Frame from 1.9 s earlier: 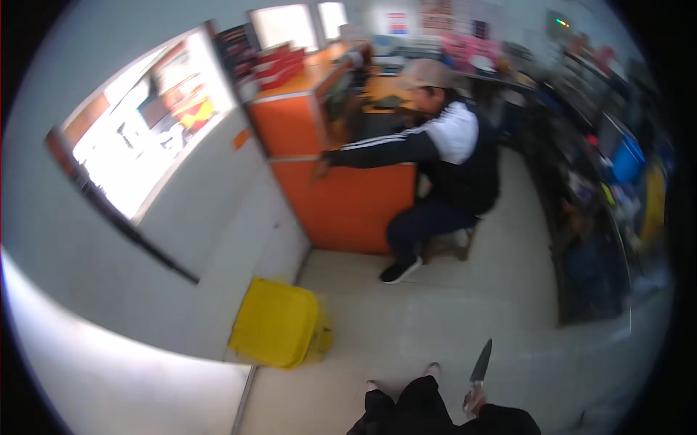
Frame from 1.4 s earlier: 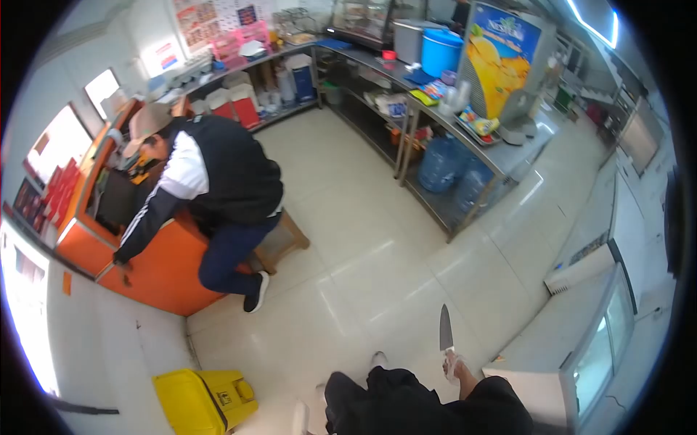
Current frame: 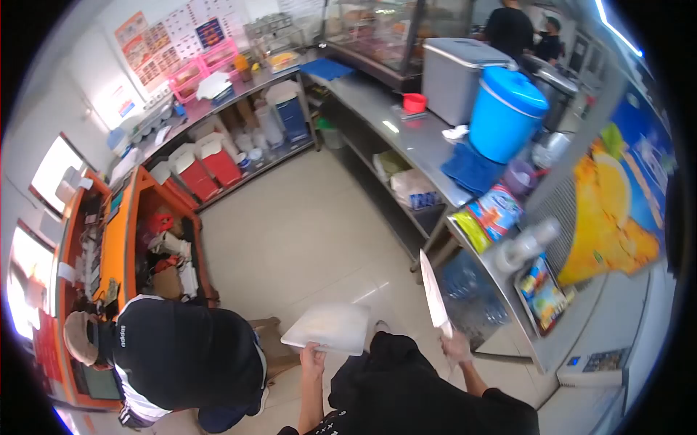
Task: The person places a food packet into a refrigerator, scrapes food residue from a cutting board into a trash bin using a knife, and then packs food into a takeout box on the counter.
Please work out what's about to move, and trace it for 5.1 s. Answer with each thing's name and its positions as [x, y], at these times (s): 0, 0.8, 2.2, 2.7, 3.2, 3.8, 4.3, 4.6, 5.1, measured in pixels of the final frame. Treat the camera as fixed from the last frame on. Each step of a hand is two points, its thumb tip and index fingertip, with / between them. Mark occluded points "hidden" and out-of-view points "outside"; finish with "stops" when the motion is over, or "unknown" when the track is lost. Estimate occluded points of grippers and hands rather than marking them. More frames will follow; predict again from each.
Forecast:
large white-handled knife: [435, 299] [333, 110] [338, 64] [341, 68] [341, 68] [342, 77] [351, 86] [332, 73] [331, 79]
white cutting board: [327, 328] [246, 220] [308, 67] [324, 73] [329, 81] [328, 74] stops
blue cloth mat: [326, 70] [326, 70] [326, 70] [326, 70] [326, 70] [326, 70] [326, 70] [326, 70] [313, 77]
left hand: [314, 341]/[308, 335] [230, 211]/[226, 213] [289, 50]/[294, 52] [312, 52]/[313, 55] [317, 58]/[314, 61] [309, 58]/[310, 55] [280, 99]/[282, 103] [285, 93]/[287, 94] [302, 63]/[300, 60]
right hand: [441, 337]/[442, 340] [338, 122]/[346, 119] [335, 69]/[339, 69] [325, 70]/[325, 74] [327, 72]/[330, 74] [333, 75]/[339, 74] [337, 81]/[345, 76] [326, 68]/[332, 66] [335, 66]/[341, 67]

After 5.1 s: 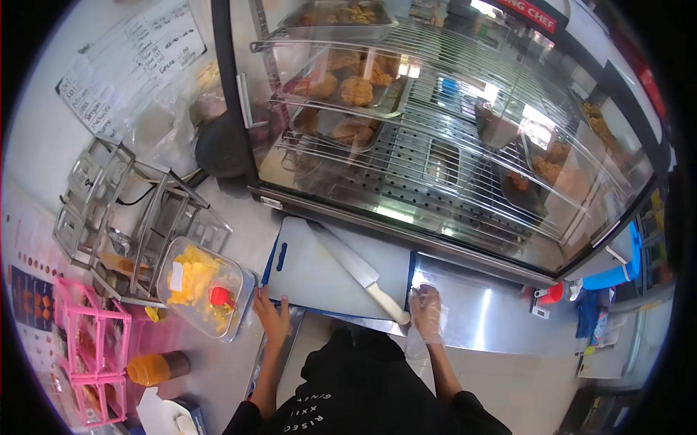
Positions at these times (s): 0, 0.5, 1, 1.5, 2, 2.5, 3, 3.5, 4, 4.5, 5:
white cutting board: [340, 271] [341, 270] [352, 281] [362, 296] [358, 295] [360, 290] stops
blue cloth mat: [338, 313] [338, 313] [353, 283] [364, 295] [360, 295] [362, 289] [368, 285] [425, 309] stops
left hand: [284, 299]/[265, 288] [285, 269]/[267, 263] [291, 278]/[278, 275] [296, 293]/[287, 285] [282, 310]/[276, 299] [282, 300]/[279, 288] [282, 301]/[280, 295] [325, 364]/[321, 361] [383, 375]/[377, 373] [416, 359]/[411, 363] [457, 323]/[463, 322]
right hand: [414, 296]/[423, 288] [412, 289]/[412, 285] [419, 306]/[419, 300] [427, 324]/[425, 322] [426, 328]/[428, 324] [429, 316]/[431, 315] [442, 321]/[445, 321] [462, 323]/[473, 315] [509, 325]/[519, 313] [529, 335]/[541, 325] [526, 334]/[538, 324]

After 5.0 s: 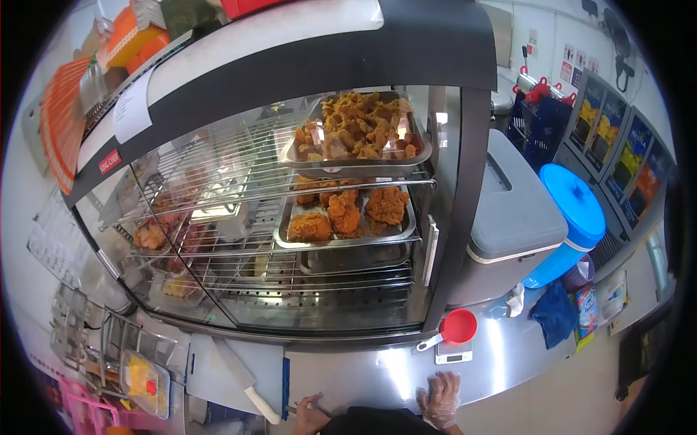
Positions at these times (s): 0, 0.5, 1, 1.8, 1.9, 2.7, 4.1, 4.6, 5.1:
left hand: [311, 398]/[330, 395] [310, 400]/[328, 397] [320, 390]/[332, 388] [342, 409]/[325, 392] [343, 409]/[324, 392] [337, 399]/[329, 390] [326, 393]/[334, 391] stops

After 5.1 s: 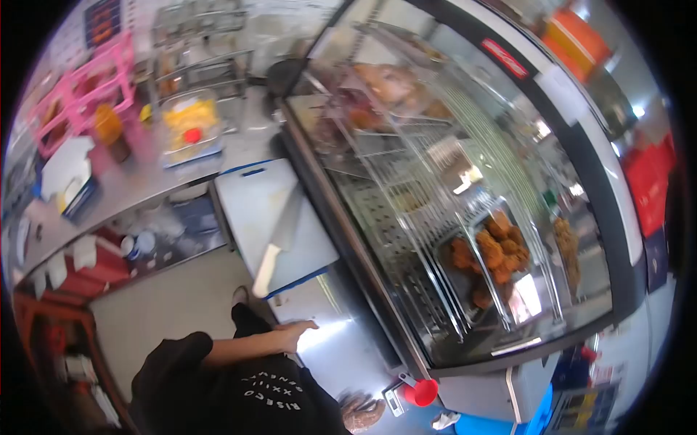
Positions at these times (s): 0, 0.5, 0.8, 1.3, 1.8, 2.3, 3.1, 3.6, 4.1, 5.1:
left hand: [321, 328]/[316, 331] [258, 361]/[253, 334] [236, 368]/[232, 360] [310, 343]/[312, 334] [312, 340]/[310, 334] [304, 320]/[303, 315] [290, 365]/[294, 356] [289, 372]/[295, 362] [267, 366]/[269, 356] [217, 357]/[211, 357]
right hand: [362, 398]/[382, 403] [320, 344]/[346, 330] [314, 335]/[328, 316] [354, 353]/[329, 334] [356, 361]/[329, 340] [347, 388]/[331, 369] [369, 362]/[387, 351] [377, 340]/[380, 339] [382, 366]/[386, 362] [247, 373]/[247, 368]

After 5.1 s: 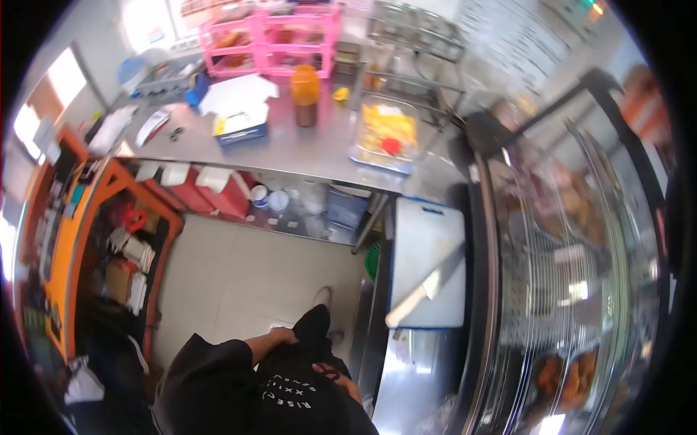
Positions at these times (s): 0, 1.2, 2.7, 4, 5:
left hand: [298, 342]/[290, 337] [252, 302]/[256, 307] [225, 252]/[228, 257] [220, 125]/[219, 122] [224, 133]/[225, 134]
right hand: [316, 371]/[318, 366] [265, 221]/[268, 222] [297, 100]/[316, 96] [266, 112]/[267, 115] [232, 127]/[235, 129]

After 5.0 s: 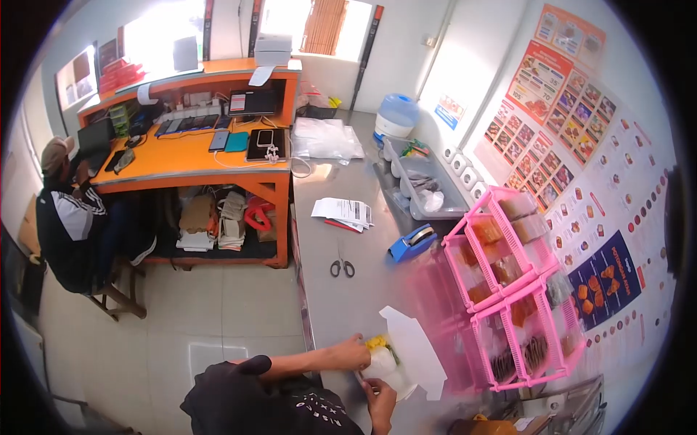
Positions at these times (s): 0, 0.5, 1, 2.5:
left hand: [358, 366]/[358, 367] [364, 371]/[361, 371] [365, 370]/[363, 368] [330, 360]/[328, 359]

